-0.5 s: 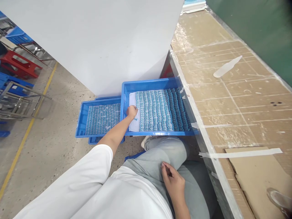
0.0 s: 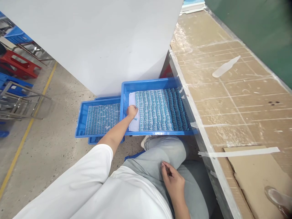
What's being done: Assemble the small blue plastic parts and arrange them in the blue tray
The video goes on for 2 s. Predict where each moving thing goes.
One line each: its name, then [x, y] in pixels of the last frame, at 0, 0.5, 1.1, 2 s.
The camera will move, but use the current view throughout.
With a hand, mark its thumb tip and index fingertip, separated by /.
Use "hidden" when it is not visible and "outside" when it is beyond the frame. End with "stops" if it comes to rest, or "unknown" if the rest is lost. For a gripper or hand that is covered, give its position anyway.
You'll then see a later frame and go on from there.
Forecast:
left hand: [138, 108]/[136, 108] [136, 114]/[133, 114] stops

